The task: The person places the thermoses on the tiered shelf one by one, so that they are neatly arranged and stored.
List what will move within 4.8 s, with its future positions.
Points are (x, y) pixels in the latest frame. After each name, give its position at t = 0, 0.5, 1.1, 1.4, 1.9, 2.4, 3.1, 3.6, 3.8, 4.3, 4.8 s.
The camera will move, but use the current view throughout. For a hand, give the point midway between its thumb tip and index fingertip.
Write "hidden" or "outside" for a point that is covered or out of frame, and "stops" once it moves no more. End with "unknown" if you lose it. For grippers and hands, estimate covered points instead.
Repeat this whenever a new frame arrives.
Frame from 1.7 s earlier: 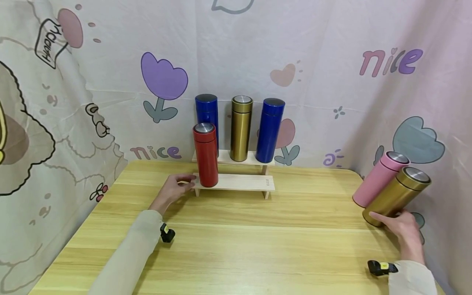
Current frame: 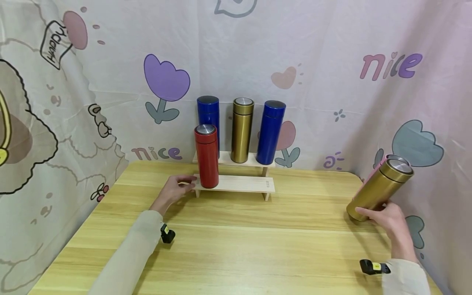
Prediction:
gold thermos: (380, 191) (368, 188) (356, 186) (352, 186) (346, 185) (338, 186) (323, 179) (312, 174) (308, 172) (298, 169) (291, 165)
right hand: (366, 207) (355, 205) (344, 203) (340, 204) (334, 202) (329, 202) (313, 196) (302, 191) (298, 189) (289, 185) (282, 181)

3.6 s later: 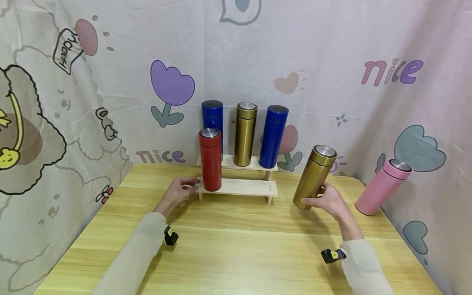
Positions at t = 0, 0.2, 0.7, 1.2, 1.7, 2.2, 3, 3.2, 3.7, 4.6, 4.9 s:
gold thermos: (315, 177) (310, 175) (301, 172) (294, 169) (285, 166) (276, 164) (265, 161) (262, 160) (256, 158) (248, 159) (246, 160)
right hand: (304, 194) (300, 192) (292, 189) (284, 185) (276, 181) (267, 179) (257, 176) (255, 175) (248, 176) (242, 175) (239, 175)

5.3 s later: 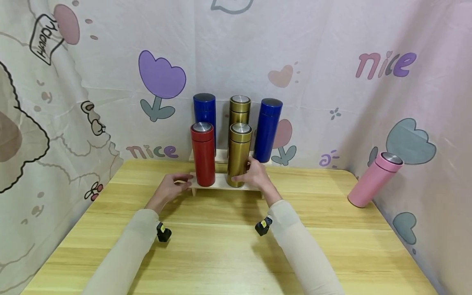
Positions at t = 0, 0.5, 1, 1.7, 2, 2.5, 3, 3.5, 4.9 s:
right hand: (232, 170) (232, 170) (231, 170) (231, 171) (231, 171) (231, 170) (231, 171) (231, 171) (245, 170)

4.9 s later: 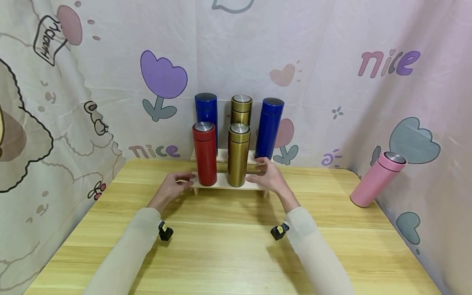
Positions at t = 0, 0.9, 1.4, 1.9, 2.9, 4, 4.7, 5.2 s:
right hand: (247, 169) (261, 171) (274, 171) (286, 173) (312, 178) (355, 194) unknown

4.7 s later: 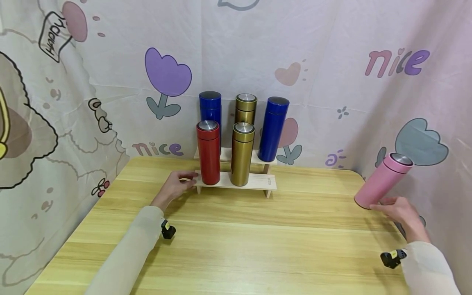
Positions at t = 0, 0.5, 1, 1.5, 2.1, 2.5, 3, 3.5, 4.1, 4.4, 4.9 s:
pink thermos: (383, 181) (383, 181) (384, 181) (384, 181) (377, 177) (367, 174) (360, 169) (353, 166) (344, 164) (341, 162) (332, 160)

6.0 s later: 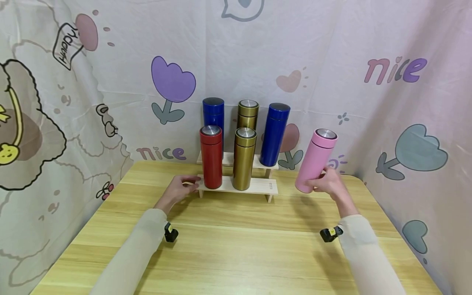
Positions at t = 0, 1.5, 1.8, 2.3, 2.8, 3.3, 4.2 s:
pink thermos: (316, 161) (297, 158) (293, 158) (288, 159) (284, 159) (280, 160) (273, 160)
right hand: (306, 176) (287, 174) (284, 175) (278, 175) (275, 176) (272, 176) (265, 176)

